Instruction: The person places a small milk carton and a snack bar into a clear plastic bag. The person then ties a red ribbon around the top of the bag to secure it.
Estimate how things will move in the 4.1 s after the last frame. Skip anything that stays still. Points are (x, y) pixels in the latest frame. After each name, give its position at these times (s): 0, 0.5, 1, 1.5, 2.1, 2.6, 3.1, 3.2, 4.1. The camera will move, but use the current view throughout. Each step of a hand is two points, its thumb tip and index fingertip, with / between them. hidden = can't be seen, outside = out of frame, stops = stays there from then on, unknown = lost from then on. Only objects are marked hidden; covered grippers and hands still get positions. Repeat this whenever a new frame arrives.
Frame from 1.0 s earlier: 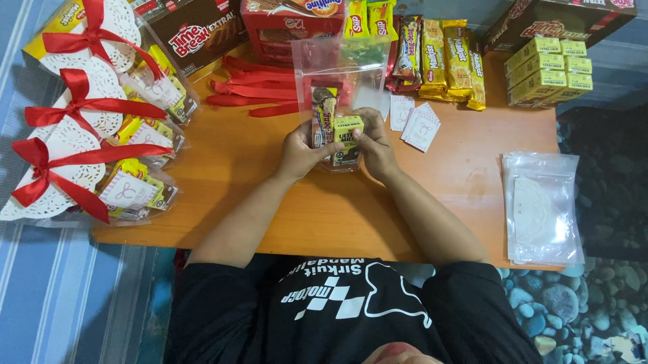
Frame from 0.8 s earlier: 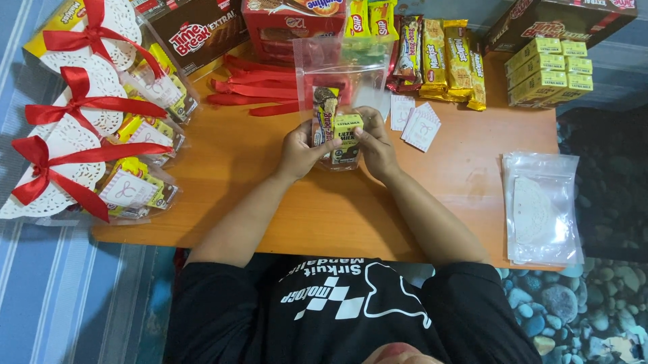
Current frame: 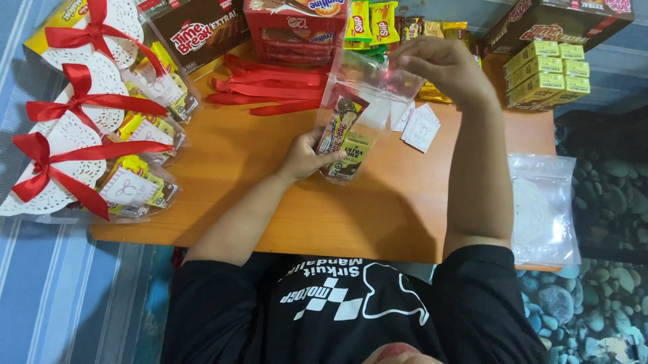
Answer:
clear plastic bag with milk carton and snack bar: (360, 116) (364, 117) (359, 120) (358, 122) (350, 122) (334, 114) (331, 111) (332, 110) (326, 104)
left hand: (344, 155)/(340, 139) (345, 157)/(341, 141) (343, 161)/(342, 146) (344, 156)/(341, 146) (343, 156)/(338, 143) (336, 146)/(327, 134) (334, 144)/(321, 128) (336, 148)/(321, 127) (341, 143)/(327, 129)
right hand: (399, 63)/(392, 65) (390, 70)/(377, 69) (367, 108)/(353, 99) (353, 99)/(356, 90) (340, 82)/(336, 76) (389, 56)/(367, 63) (340, 150)/(345, 120) stops

